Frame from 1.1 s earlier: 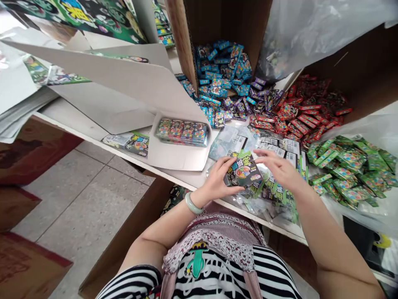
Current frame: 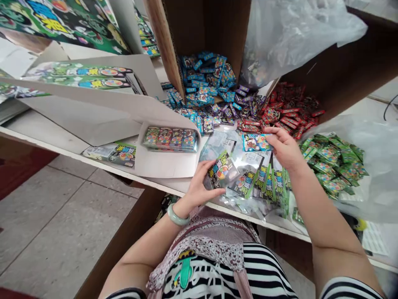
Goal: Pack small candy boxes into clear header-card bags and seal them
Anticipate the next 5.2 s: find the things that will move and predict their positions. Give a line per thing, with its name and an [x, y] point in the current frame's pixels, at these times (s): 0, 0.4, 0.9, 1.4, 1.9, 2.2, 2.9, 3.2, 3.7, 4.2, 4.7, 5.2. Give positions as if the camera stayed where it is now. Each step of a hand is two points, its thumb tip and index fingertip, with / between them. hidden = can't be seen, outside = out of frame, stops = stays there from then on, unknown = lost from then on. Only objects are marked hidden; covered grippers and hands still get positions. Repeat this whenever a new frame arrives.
blue candy box: [256, 142] [268, 184] [264, 178] [266, 178] [260, 174] [255, 171] [246, 189] [241, 192] stops
clear bag with black-green card: [225, 171] [249, 185] [246, 182] [243, 183] [248, 185] [242, 182] [242, 215] [240, 216] stops
left hand: [226, 191]/[217, 160] [240, 203]/[242, 171] [240, 202]/[238, 170] [239, 200]/[237, 172] [242, 206]/[239, 173] [243, 200]/[233, 171] [243, 204]/[238, 185] [239, 205]/[236, 186] [235, 201]/[233, 184] [239, 194]/[236, 187] [242, 189]/[233, 191] [240, 200]/[237, 192]
right hand: [264, 136]/[262, 132] [261, 166]/[262, 168] [265, 171]/[262, 163] [269, 181]/[268, 165] [263, 176]/[265, 170] [257, 177]/[253, 175] [253, 197]/[246, 190] [249, 198]/[242, 193] [252, 195]/[254, 189] [251, 195]/[252, 193] [247, 192]/[251, 193] [251, 199]/[252, 199]

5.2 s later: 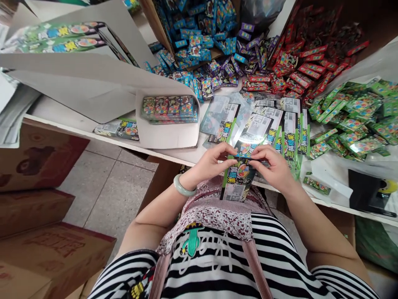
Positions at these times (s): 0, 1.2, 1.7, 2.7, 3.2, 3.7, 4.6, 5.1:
clear bag with black-green card: [238, 178] [241, 176] [243, 174] [238, 178] [239, 180] [186, 129] hidden hidden
clear bag with black-green card: hidden hidden hidden hidden hidden hidden [221, 123] [232, 126]
left hand: [239, 162]/[237, 155] [236, 154]/[232, 149] [237, 153]/[235, 149] [241, 153]/[238, 156] [246, 159]/[239, 154] [164, 148]/[167, 131] [228, 143]/[224, 131] [229, 146]/[228, 134]
right hand: [252, 161]/[254, 162] [320, 170]/[315, 169] [342, 150]/[336, 147] [245, 150]/[245, 154] [240, 155]/[244, 152] [249, 142]/[250, 144] [222, 104]/[224, 95] [227, 95]/[225, 93]

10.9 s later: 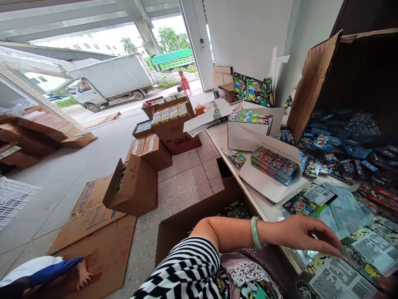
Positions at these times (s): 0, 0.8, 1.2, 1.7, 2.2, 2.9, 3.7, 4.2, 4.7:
clear bag with black-green card: [336, 277] [338, 298] outside outside outside outside [358, 278] [348, 269] [328, 248]
left hand: [348, 270]/[345, 254] [363, 270]/[342, 257] [354, 271]/[345, 262] [339, 257]/[329, 246] [349, 265]/[334, 244] [335, 252]/[338, 241] [343, 232]/[334, 215] [344, 233]/[328, 211] [326, 215]/[323, 207]

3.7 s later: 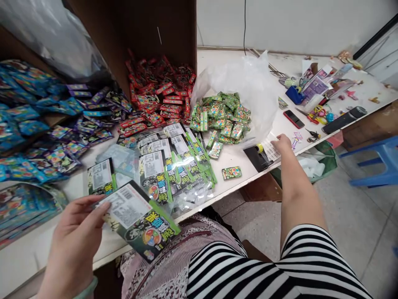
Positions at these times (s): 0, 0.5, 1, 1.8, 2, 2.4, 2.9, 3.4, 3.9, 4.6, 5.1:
clear bag with black-green card: [140, 219] [138, 219] [138, 214] [116, 204] stops
white sheet of oval stickers: [271, 149] [276, 146] [244, 136] [146, 233] [148, 236] [149, 233] [157, 236] [156, 238] [156, 237] [156, 237] [155, 229]
left hand: [112, 204]/[101, 197] [118, 200]/[103, 195] [114, 194]/[106, 192] [123, 226]/[118, 206] [121, 223]/[124, 213] [136, 219]/[128, 207] [152, 215]/[158, 214] [155, 212]/[157, 217] [155, 211]/[157, 215] [155, 210]/[158, 215] [149, 211]/[149, 207]
right hand: [272, 142]/[277, 139] [284, 136]/[284, 135] [247, 155]/[242, 156] [162, 199]/[168, 192] [168, 203]/[168, 200] [170, 204]/[172, 203] [171, 208]/[172, 206] [174, 204]/[167, 205] [174, 202]/[165, 205] [162, 206]/[158, 207] [163, 200]/[159, 200]

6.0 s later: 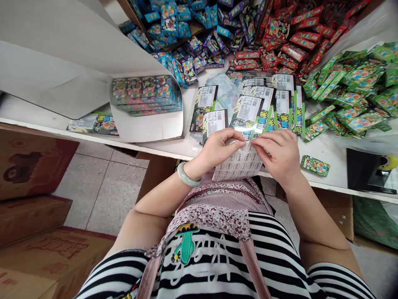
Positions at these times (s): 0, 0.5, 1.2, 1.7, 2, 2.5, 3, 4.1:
white sheet of oval stickers: [238, 162] [238, 162] [240, 162] [240, 158] [242, 160] [240, 160] [239, 160] [276, 159]
left hand: [244, 143]/[244, 143] [246, 144]/[245, 142] [243, 142]/[240, 143] [239, 141]/[239, 133] [243, 142]/[238, 137] [244, 142]/[240, 139] [241, 139]/[236, 142] [270, 148]/[262, 141]
right hand: [254, 144]/[249, 143] [249, 145]/[248, 140] [248, 143]/[247, 144] [252, 140]/[249, 141] [249, 139]/[246, 142] [245, 139]/[244, 139] [242, 140]/[241, 143] [302, 159]/[301, 154]

